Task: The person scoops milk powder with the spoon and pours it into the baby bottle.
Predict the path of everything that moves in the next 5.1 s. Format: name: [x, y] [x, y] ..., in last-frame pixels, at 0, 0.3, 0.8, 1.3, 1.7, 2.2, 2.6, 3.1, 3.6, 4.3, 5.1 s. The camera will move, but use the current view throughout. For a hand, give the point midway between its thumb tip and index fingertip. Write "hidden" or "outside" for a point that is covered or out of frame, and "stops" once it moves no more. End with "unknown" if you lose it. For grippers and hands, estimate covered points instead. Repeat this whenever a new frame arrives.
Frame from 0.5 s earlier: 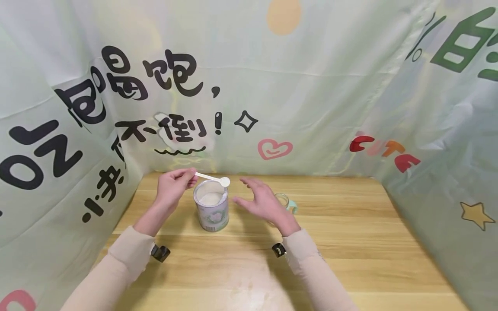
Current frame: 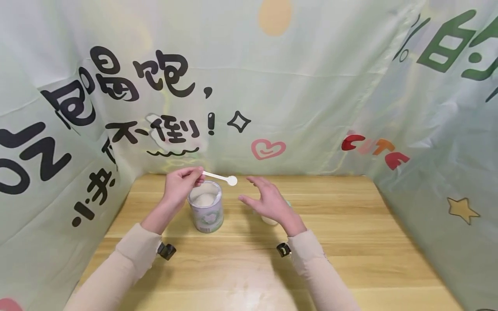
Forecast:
white plastic measuring spoon: [221, 178] [228, 179] [235, 179] [244, 181] [250, 182] [257, 185] [260, 187] [263, 190] [263, 191] stops
left hand: [205, 170] [213, 171] [221, 171] [231, 172] [237, 173] [246, 177] [249, 179] [255, 184] [254, 186] [255, 190] [255, 192]
right hand: [247, 188] [253, 188] [261, 190] [268, 193] [272, 194] [276, 199] [278, 201] stops

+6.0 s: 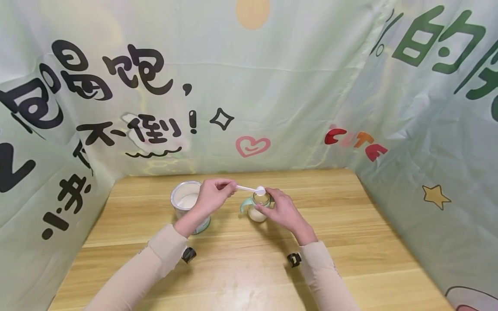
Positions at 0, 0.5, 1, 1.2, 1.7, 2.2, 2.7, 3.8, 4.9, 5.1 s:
white plastic measuring spoon: [250, 188] [247, 186] [239, 183] [233, 181] [220, 177] [210, 177] [200, 178] [184, 184] [183, 192] [184, 194]
left hand: [240, 184] [236, 180] [227, 176] [220, 174] [205, 173] [194, 173] [183, 175] [167, 181] [170, 190] [172, 191]
right hand: [263, 199] [263, 198] [260, 195] [257, 193] [248, 191] [239, 190] [227, 191] [208, 197] [203, 198] [202, 198]

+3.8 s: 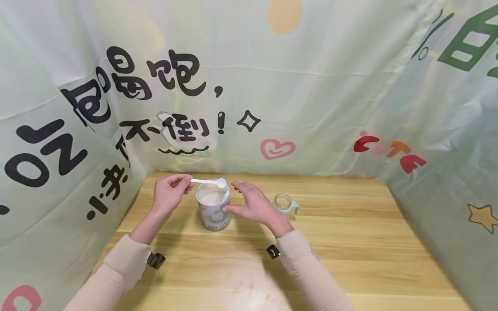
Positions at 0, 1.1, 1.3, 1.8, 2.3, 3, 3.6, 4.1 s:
white plastic measuring spoon: [209, 181] [208, 189] [209, 191] [209, 193] [209, 194] [206, 197] stops
left hand: [194, 177] [197, 186] [198, 188] [202, 192] [204, 191] [202, 190] [203, 191] [200, 188]

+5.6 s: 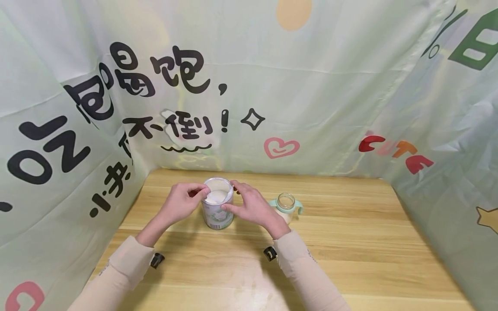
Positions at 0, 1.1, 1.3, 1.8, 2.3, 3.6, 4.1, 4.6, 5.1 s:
white plastic measuring spoon: [211, 199] [207, 188] [209, 189] [209, 188] [210, 186] [217, 177] [231, 177] [241, 177] [251, 180]
left hand: [213, 192] [197, 179] [199, 180] [200, 182] [200, 182] [201, 171] [216, 171] [227, 172] [239, 174]
right hand: [228, 195] [228, 195] [228, 195] [228, 195] [228, 195] [240, 190] [252, 189] [264, 191] [273, 192]

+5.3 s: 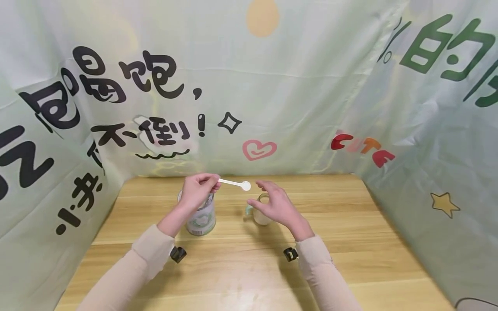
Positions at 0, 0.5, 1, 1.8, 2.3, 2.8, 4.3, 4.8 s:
white plastic measuring spoon: [235, 183] [243, 184] [249, 186] [255, 191] [256, 194] [257, 194] [215, 180] [203, 180]
left hand: [223, 177] [232, 179] [239, 182] [246, 190] [248, 194] [248, 196] [202, 173] [189, 171]
right hand: [256, 192] [262, 194] [267, 198] stops

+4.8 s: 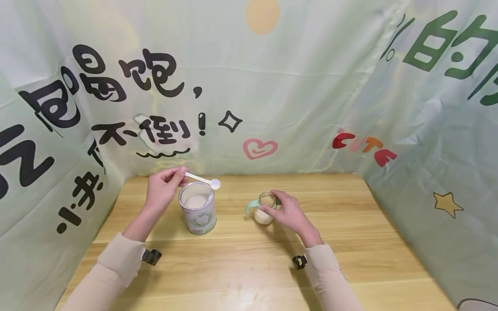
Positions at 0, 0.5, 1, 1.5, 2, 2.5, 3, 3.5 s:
white plastic measuring spoon: [203, 180] [195, 183] [194, 188] [193, 191] [192, 195] [191, 198] stops
left hand: [189, 170] [180, 172] [181, 176] [181, 179] [184, 185] stops

